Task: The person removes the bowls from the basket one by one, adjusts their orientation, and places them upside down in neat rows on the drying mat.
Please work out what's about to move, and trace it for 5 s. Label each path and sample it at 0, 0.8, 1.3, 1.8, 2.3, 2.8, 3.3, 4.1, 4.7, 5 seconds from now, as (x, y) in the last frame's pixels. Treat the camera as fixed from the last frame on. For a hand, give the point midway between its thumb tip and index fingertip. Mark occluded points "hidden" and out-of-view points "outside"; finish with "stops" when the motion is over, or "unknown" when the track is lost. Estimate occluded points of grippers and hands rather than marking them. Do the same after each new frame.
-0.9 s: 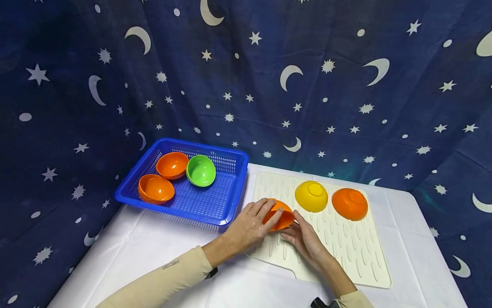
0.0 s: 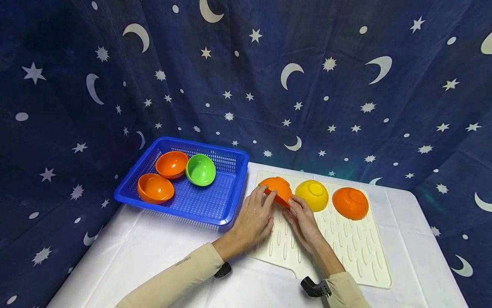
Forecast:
left hand: (275, 206) (270, 202) (270, 205) (274, 207) (277, 207) (272, 209) (254, 189) (215, 155) (203, 167) (200, 171)
right hand: (291, 199) (287, 196) (285, 202) (293, 203) (321, 225) (350, 233) (387, 239) (387, 243) stops

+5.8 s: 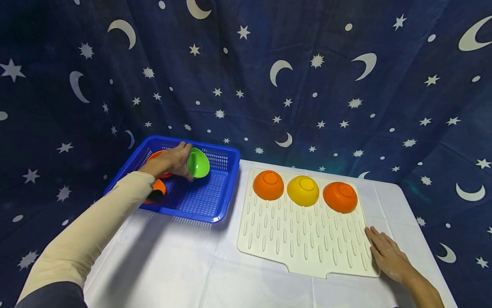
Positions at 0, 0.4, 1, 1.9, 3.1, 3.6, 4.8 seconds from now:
green plastic bowl: (197, 163) (197, 153) (195, 151) (220, 178) (252, 204) (260, 222) (261, 219)
left hand: (193, 163) (194, 154) (193, 150) (218, 178) (250, 209) (256, 233) (254, 215)
right hand: (372, 237) (371, 237) (372, 236) (373, 236) (296, 222) (277, 227) (275, 224)

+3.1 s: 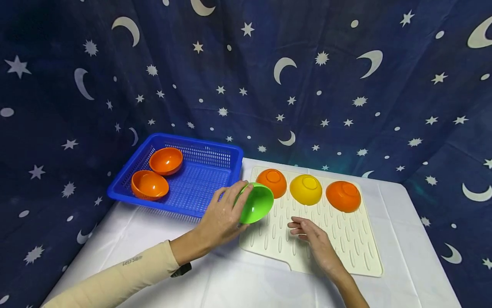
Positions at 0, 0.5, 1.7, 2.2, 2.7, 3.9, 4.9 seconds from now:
green plastic bowl: (254, 203) (263, 220) (264, 217) stops
left hand: (253, 207) (259, 231) (257, 214) (262, 219) (262, 220) (266, 222) (258, 221)
right hand: (298, 221) (279, 225) (277, 223) (279, 224) (278, 225) (279, 229) (324, 232)

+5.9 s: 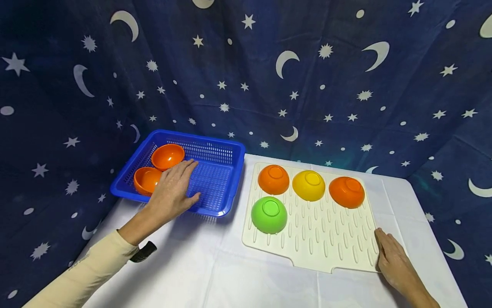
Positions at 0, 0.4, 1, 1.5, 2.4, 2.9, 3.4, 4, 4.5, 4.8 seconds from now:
orange plastic bowl: (150, 181) (150, 181) (158, 182) (160, 183) (171, 177) (176, 177) (186, 174) (194, 173) (213, 179) (224, 185)
left hand: (199, 179) (185, 175) (158, 180) (158, 179) (174, 174) (177, 172) (185, 172) (195, 175) (215, 181) (225, 185)
right hand: (384, 237) (383, 238) (384, 238) (384, 238) (383, 239) (383, 239) (384, 238) (353, 229) (318, 230) (308, 228)

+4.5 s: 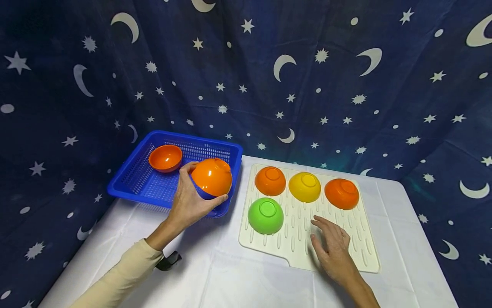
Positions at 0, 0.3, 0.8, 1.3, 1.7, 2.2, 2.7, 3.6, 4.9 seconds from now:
orange plastic bowl: (212, 177) (224, 183) (239, 191) (259, 203) (268, 206) (281, 209) (299, 216) (307, 222) (306, 224)
left hand: (213, 181) (223, 185) (239, 192) (259, 205) (267, 210) (279, 213) (291, 226) (306, 242) (312, 254)
right hand: (314, 230) (304, 228) (287, 225) (282, 215) (287, 216) (301, 218) (317, 224) (328, 226) (319, 227)

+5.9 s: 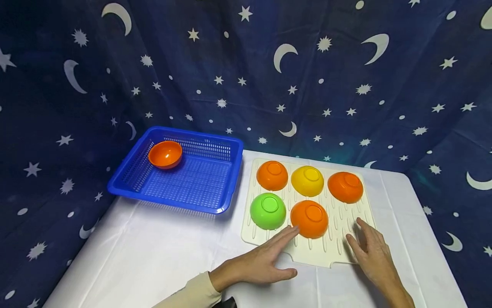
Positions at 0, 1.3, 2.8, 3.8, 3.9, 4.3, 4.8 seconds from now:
orange plastic bowl: (165, 155) (165, 155) (167, 155) (172, 158) (173, 158) (173, 159) (177, 156)
left hand: (301, 252) (227, 191) (178, 153) (174, 156) (173, 157) (170, 162) (176, 160)
right hand: (356, 227) (379, 244) stops

